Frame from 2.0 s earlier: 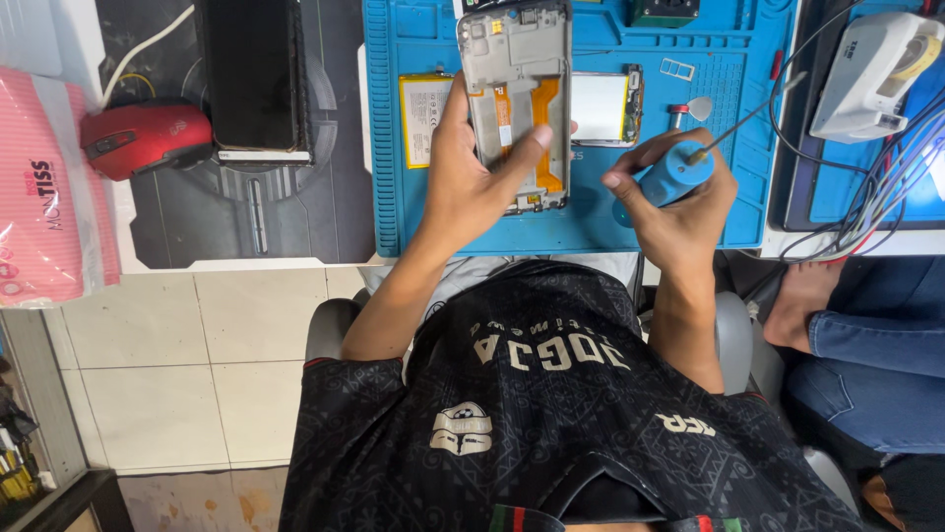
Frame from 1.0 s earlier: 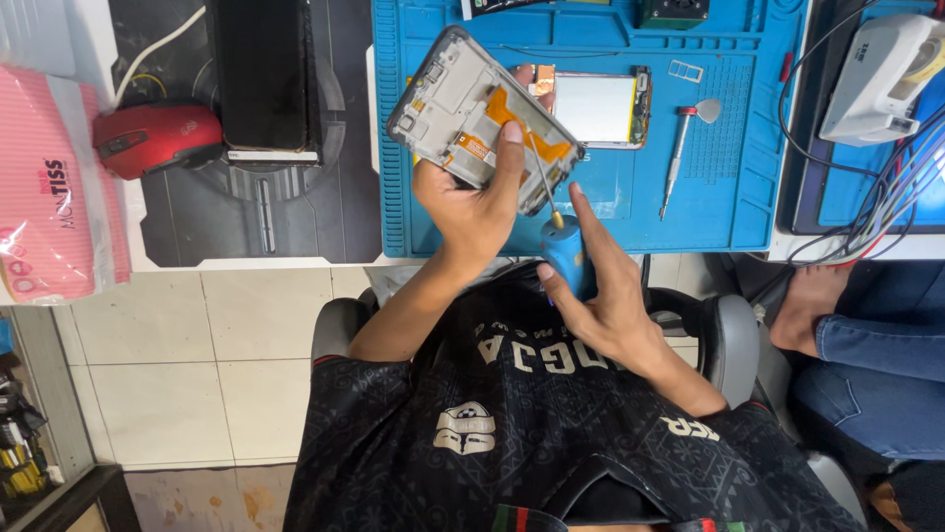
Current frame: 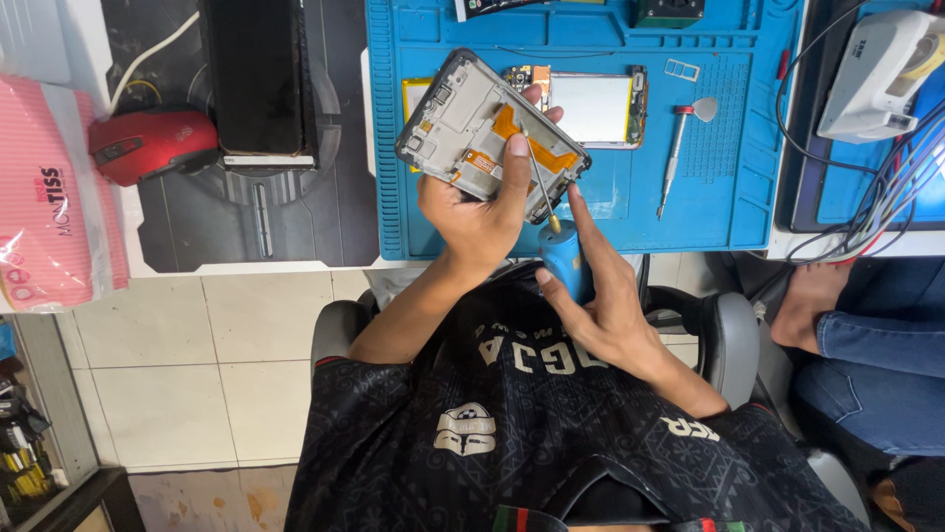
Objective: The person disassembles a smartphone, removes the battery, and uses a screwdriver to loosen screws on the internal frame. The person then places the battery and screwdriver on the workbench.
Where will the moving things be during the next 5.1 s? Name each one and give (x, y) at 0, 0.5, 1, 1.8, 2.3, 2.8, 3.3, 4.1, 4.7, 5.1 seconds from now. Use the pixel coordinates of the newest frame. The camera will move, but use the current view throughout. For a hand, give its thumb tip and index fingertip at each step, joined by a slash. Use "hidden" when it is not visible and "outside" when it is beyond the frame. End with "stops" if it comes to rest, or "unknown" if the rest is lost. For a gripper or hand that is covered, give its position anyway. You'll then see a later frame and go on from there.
blue rotary tool with long metal bit: (563, 257) (557, 263) (556, 259) (565, 260) (564, 258) (556, 258) (544, 256) stops
left hand: (522, 143)/(502, 96) (522, 141)/(502, 96) (521, 141)/(501, 95) (519, 143)/(503, 93) (523, 146)/(507, 94) (519, 145)/(500, 93) (521, 146)/(500, 98) (517, 144)/(483, 99) (514, 146)/(477, 99) (512, 148)/(465, 99)
right hand: (544, 272)/(580, 188) (539, 281)/(568, 194) (537, 275)/(564, 191) (548, 279)/(569, 193) (547, 278)/(568, 194) (538, 273)/(569, 193) (524, 268)/(563, 191) stops

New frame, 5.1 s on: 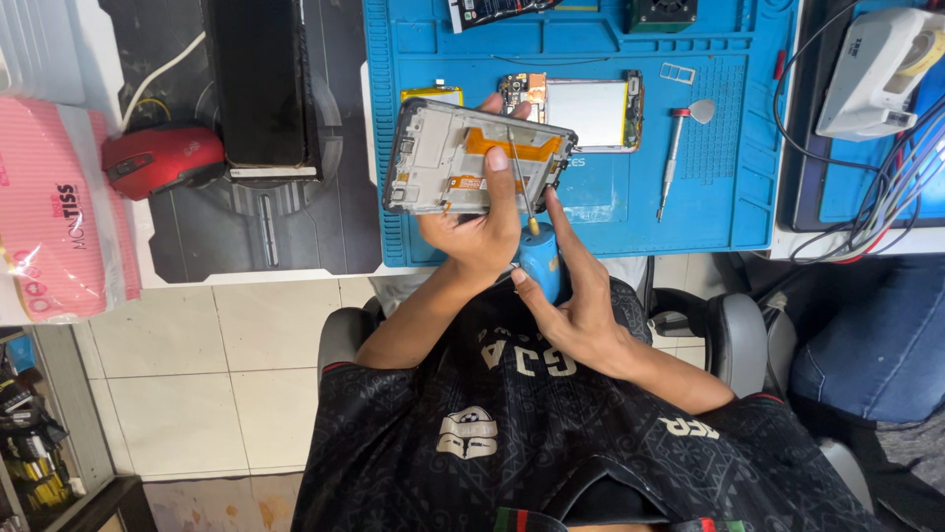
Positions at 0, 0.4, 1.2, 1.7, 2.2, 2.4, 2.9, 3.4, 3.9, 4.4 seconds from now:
grey phone frame with orange flex cables: (478, 157) (474, 158) (479, 174) stops
left hand: (501, 154)/(453, 108) (495, 153)/(446, 107) (498, 160)/(447, 121) (500, 161)/(453, 125) (506, 163)/(457, 130) (507, 162)/(453, 132) (505, 163)/(455, 134) stops

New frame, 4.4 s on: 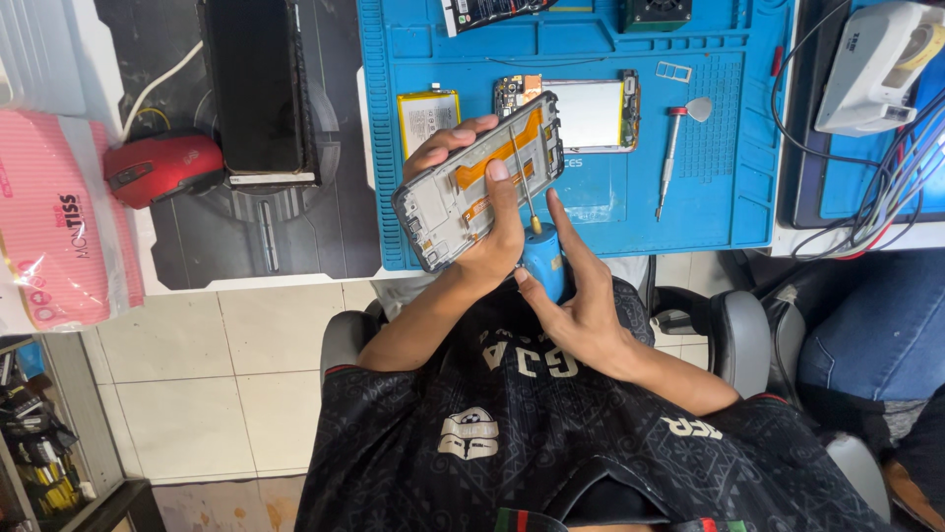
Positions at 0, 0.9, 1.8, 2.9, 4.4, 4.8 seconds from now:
grey phone frame with orange flex cables: (480, 180) (475, 179) (481, 179) (464, 118) (469, 92) (476, 98)
blue rotary tool with long metal bit: (542, 260) (541, 262) (542, 262) (582, 257) (570, 265) (570, 265)
left hand: (501, 167)/(449, 145) (499, 163)/(446, 140) (504, 166)/(450, 142) (492, 125)/(430, 78) (511, 158)/(416, 53) (517, 158)/(423, 56)
right hand: (523, 274)/(557, 192) (523, 280)/(552, 196) (523, 277)/(553, 195) (564, 270)/(578, 189) (555, 278)/(574, 200) (551, 278)/(575, 201)

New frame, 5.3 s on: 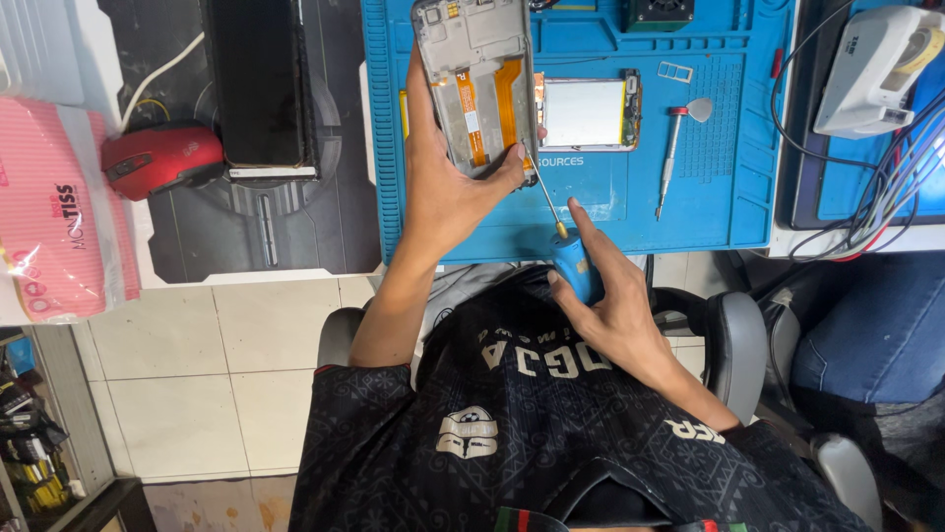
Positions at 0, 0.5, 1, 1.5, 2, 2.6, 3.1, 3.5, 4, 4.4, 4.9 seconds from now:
grey phone frame with orange flex cables: (475, 89) (479, 90) (478, 88) (487, 93) (485, 93) (490, 97) (493, 98) (492, 97) (484, 94) (487, 99) (496, 101)
left hand: (516, 152)/(427, 48) (520, 152)/(436, 50) (520, 147)/(442, 48) (522, 151)/(455, 49) (525, 149)/(455, 57) (530, 152)/(461, 58) (533, 153)/(464, 51) (530, 153)/(463, 54) (527, 150)/(456, 59) (529, 153)/(461, 53) (535, 155)/(469, 58)

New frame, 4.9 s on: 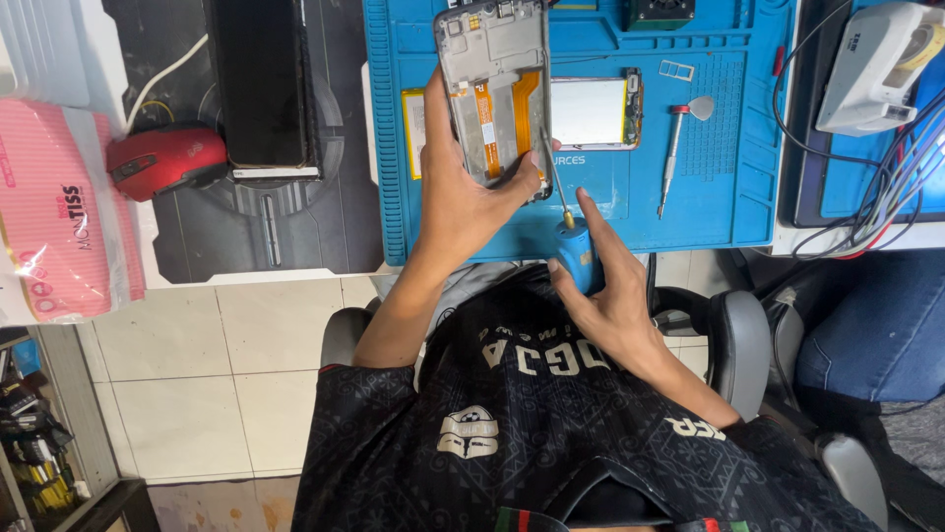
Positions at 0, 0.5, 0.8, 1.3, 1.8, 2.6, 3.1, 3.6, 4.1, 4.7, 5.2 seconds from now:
grey phone frame with orange flex cables: (495, 99) (488, 93) (488, 97) (490, 99) (483, 96) (488, 101) (494, 104) (499, 105) (505, 106) stops
left hand: (534, 154)/(468, 56) (520, 142)/(462, 53) (525, 144)/(466, 61) (530, 147)/(469, 66) (520, 146)/(462, 61) (526, 153)/(463, 62) (532, 156)/(472, 69) (534, 158)/(472, 67) (542, 165)/(476, 71) stops
right hand: (555, 264)/(584, 190) (550, 276)/(586, 195) (547, 278)/(581, 199) (550, 272)/(581, 194) (559, 272)/(578, 197) (556, 269)/(578, 196) (556, 264)/(581, 193) (558, 264)/(586, 190) (560, 263)/(591, 186) (561, 261)/(596, 184) (568, 260)/(610, 182)

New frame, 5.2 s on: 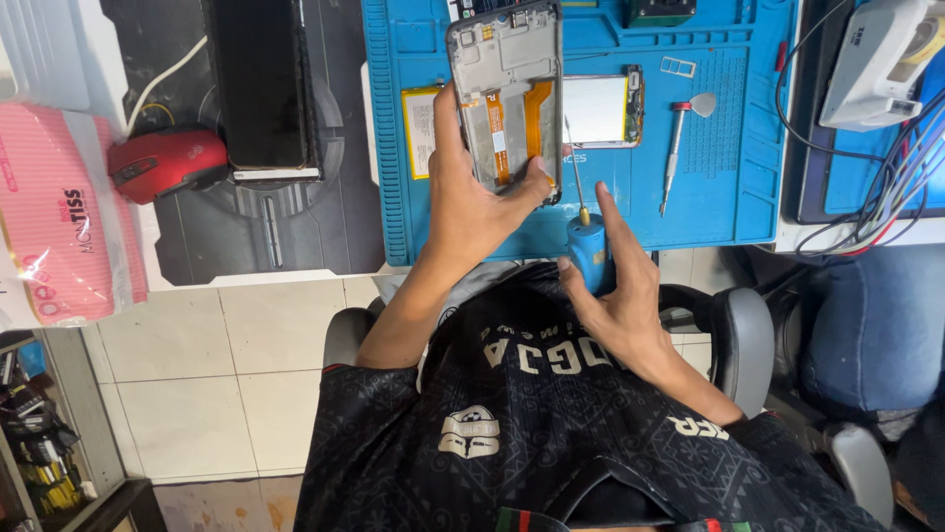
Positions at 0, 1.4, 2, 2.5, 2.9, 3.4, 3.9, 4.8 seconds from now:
grey phone frame with orange flex cables: (506, 103) (504, 120) (494, 116) (492, 131) (493, 137) (488, 148) (504, 170) (497, 174)
blue rotary tool with long metal bit: (588, 250) (578, 253) (570, 254) (565, 249) (564, 245) (562, 248) (557, 252) (555, 258)
left hand: (542, 164)/(476, 73) (540, 148)/(498, 112) (530, 135)/(486, 86) (531, 141)/(502, 99) (529, 141)/(501, 98) (518, 138)/(494, 105) (527, 146)/(506, 115) (526, 155)/(484, 123)
right hand: (567, 260)/(607, 181) (557, 261)/(593, 185) (551, 270)/(592, 186) (548, 261)/(587, 183) (547, 256)/(592, 179) (545, 260)/(589, 182) (540, 265)/(583, 186) (536, 273)/(576, 192)

